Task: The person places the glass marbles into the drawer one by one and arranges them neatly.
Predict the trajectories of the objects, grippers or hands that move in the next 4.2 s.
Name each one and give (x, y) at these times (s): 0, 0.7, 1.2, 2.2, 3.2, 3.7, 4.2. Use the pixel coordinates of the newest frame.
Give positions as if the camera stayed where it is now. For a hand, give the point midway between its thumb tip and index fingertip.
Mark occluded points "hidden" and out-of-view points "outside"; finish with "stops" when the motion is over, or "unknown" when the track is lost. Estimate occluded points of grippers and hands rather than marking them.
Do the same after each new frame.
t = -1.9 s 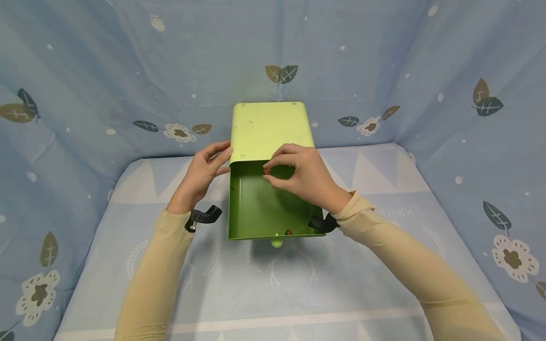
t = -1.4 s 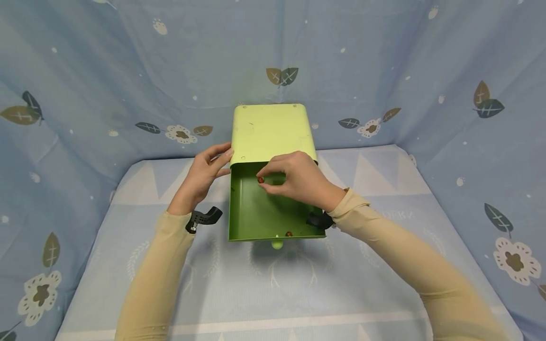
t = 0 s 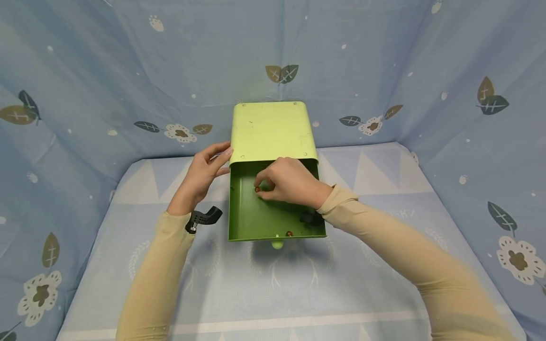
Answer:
red glass marble: (258, 189) (256, 188) (245, 234) stops
right hand: (255, 192) (253, 193) (254, 190) (258, 177) (307, 159) (325, 173) (331, 185)

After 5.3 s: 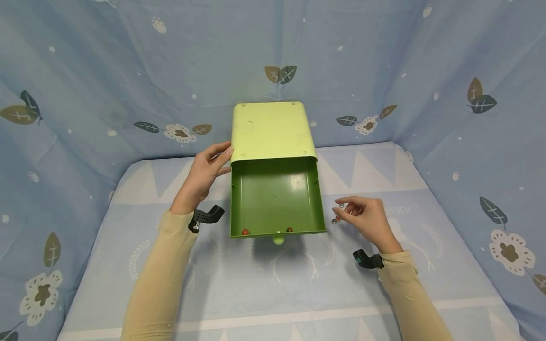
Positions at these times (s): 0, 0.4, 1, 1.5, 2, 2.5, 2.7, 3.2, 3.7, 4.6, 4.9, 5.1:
clear bluish glass marble: (334, 222) (334, 222) (334, 222) (334, 222) (333, 222) (333, 220) (333, 220) (334, 219) (337, 217) (342, 210) stops
right hand: (332, 207) (332, 217) (333, 220) (332, 221) (331, 222) (331, 223) (330, 222) (330, 220) (334, 219) (342, 213) stops

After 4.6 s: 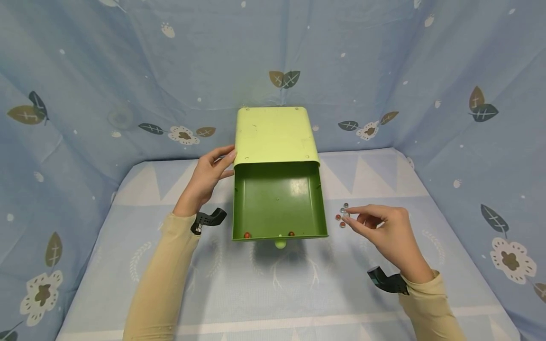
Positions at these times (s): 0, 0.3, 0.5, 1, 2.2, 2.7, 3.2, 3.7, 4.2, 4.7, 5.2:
clear bluish glass marble: (346, 214) (346, 213) (345, 211) (338, 204) (310, 184) (296, 172) (284, 167) (272, 169) (268, 172) (262, 175) (259, 179)
right hand: (344, 217) (345, 217) (344, 215) (336, 208) (307, 189) (290, 176) (279, 171) (265, 172) (260, 176) (254, 179) (252, 183)

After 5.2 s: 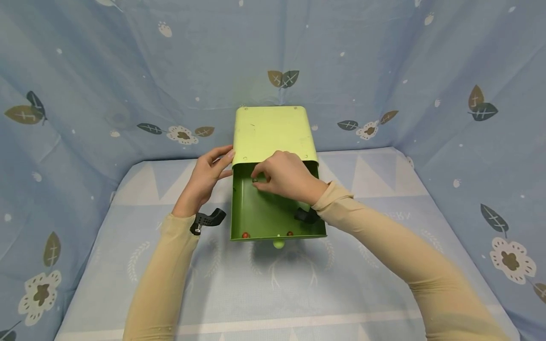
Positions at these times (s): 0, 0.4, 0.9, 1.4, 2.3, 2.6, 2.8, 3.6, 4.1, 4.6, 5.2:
clear bluish glass marble: (255, 180) (254, 184) (252, 185) (252, 186) (246, 230) stops
right hand: (251, 183) (250, 187) (249, 189) (251, 191) (251, 187) (251, 183) (256, 179) (273, 177) (296, 174) (326, 170) (345, 181)

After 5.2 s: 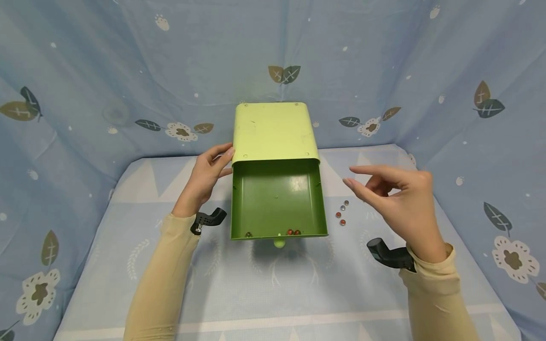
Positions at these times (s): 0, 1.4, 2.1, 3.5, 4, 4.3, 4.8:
right hand: (347, 180) (346, 211) (342, 217) (342, 222) (341, 224) (342, 223) (344, 219)

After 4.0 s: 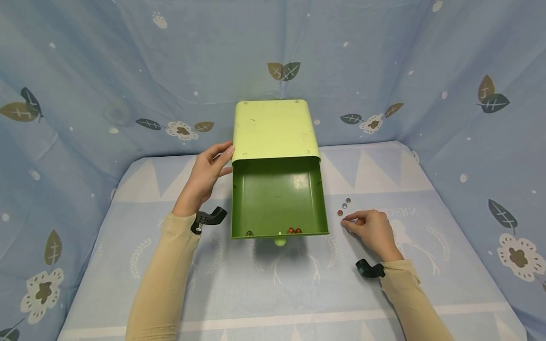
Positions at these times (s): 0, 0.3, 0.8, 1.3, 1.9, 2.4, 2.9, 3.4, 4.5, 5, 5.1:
red-orange glass marble: (344, 221) (344, 221) (347, 215) (349, 211) (349, 210) (348, 209) (343, 202) (335, 194) (314, 166) (302, 159) (300, 156)
right hand: (343, 222) (343, 222) (346, 217) (345, 214) (346, 213) (346, 212) (341, 207) (332, 198) (311, 170) (299, 160) (296, 158)

